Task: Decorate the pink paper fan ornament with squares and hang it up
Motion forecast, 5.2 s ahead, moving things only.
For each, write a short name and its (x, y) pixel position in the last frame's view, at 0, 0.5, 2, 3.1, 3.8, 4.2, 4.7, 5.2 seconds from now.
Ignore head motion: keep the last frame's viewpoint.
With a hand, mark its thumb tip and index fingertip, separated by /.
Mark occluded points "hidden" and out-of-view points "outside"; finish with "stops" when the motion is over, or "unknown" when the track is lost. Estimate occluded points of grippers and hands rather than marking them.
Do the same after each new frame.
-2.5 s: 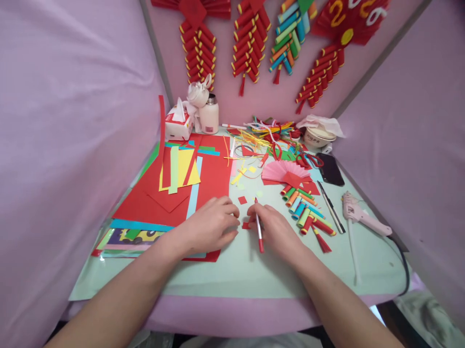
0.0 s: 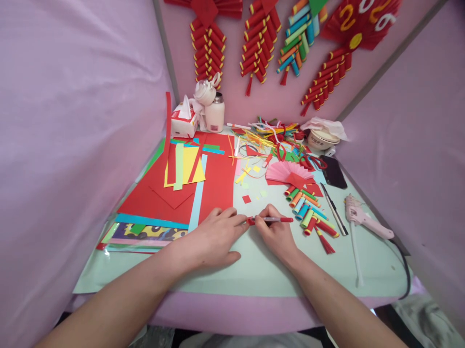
red and clear pen: (273, 219) (273, 219) (273, 218) (274, 218) (276, 218) (294, 226) (338, 180) hidden
left hand: (239, 252)/(252, 228) (238, 252)/(253, 227) (239, 252)/(254, 228) (239, 251)/(254, 228) (239, 251)/(253, 229) (238, 253)/(252, 231) (232, 249)/(251, 227) (227, 249)/(251, 224)
right hand: (257, 217)/(263, 224) (257, 217)/(263, 224) (257, 217)/(264, 224) (257, 217)/(264, 224) (259, 216)/(265, 222) (275, 216)/(274, 213) (337, 181)/(325, 176) (324, 175)/(315, 173)

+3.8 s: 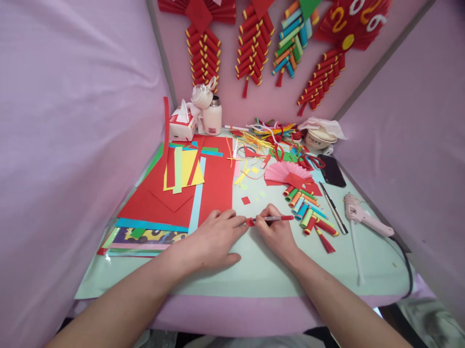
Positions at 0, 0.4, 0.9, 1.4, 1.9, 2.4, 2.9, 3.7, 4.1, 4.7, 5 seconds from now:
red and clear pen: (274, 218) (291, 226) (334, 180) hidden hidden hidden hidden (322, 178) stops
white pen: (235, 150) (235, 150) (235, 150) (235, 150) (235, 150) (235, 150) (235, 150) (288, 207) (282, 221) (277, 218) (277, 218)
left hand: (238, 253)/(252, 230) (237, 254)/(251, 232) (231, 251)/(250, 228) (227, 251)/(250, 225) (230, 253)/(251, 227) (234, 257)/(252, 231) (235, 257)/(248, 233) (237, 255)/(253, 230) stops
right hand: (257, 217)/(264, 223) (273, 216)/(272, 213) (335, 180)/(322, 175) (322, 174)/(313, 172) (325, 173)/(312, 168) (261, 147)/(259, 150) (233, 144)/(230, 146) (269, 209)/(268, 209) (257, 217)/(258, 217) (254, 218)/(259, 224) (253, 219)/(259, 224)

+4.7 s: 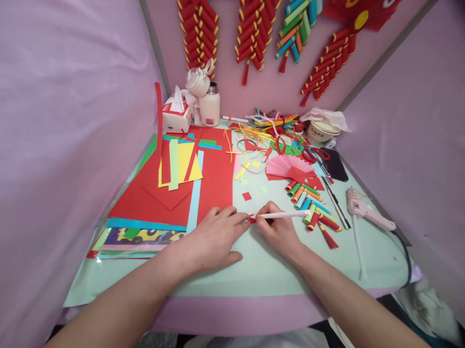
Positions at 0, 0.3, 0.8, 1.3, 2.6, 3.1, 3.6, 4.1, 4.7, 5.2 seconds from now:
white pen: (280, 215) (281, 215) (280, 214) (281, 214) (297, 211) (281, 213) stops
right hand: (257, 216)/(262, 221) (256, 216)/(262, 221) (256, 216)/(263, 222) (256, 215)/(261, 221) (269, 209)/(274, 216) (259, 214)/(264, 222) stops

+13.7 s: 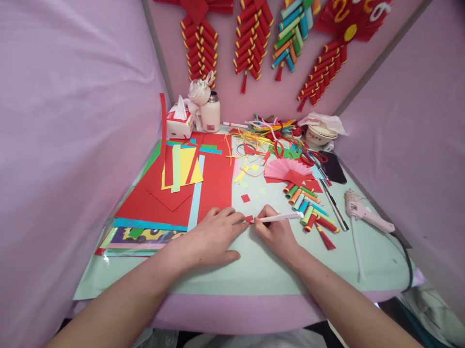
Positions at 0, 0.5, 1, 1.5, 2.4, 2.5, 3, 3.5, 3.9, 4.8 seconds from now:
white pen: (278, 217) (278, 217) (292, 216) (284, 230) (266, 241) (268, 237) (326, 220) (329, 205) (325, 206) (286, 284)
small yellow paper square: hidden hidden hidden hidden (281, 206) (281, 206) (281, 209) (288, 206) (284, 212) (258, 246)
left hand: (238, 251)/(251, 230) (238, 252)/(252, 230) (239, 253)/(251, 230) (241, 246)/(253, 228) (242, 247)/(249, 224) (242, 247)/(249, 225) (242, 234)/(237, 226) (250, 210)/(256, 201) (285, 211)/(286, 212) (240, 223)/(245, 223)
right hand: (255, 219)/(263, 226) (256, 218)/(264, 225) (265, 213)/(270, 221) (274, 210)/(265, 204) (259, 225)/(251, 223) (262, 223)/(253, 217) (299, 198)/(300, 199) (315, 189)/(312, 195) (312, 190)/(305, 196) (270, 267)/(264, 263)

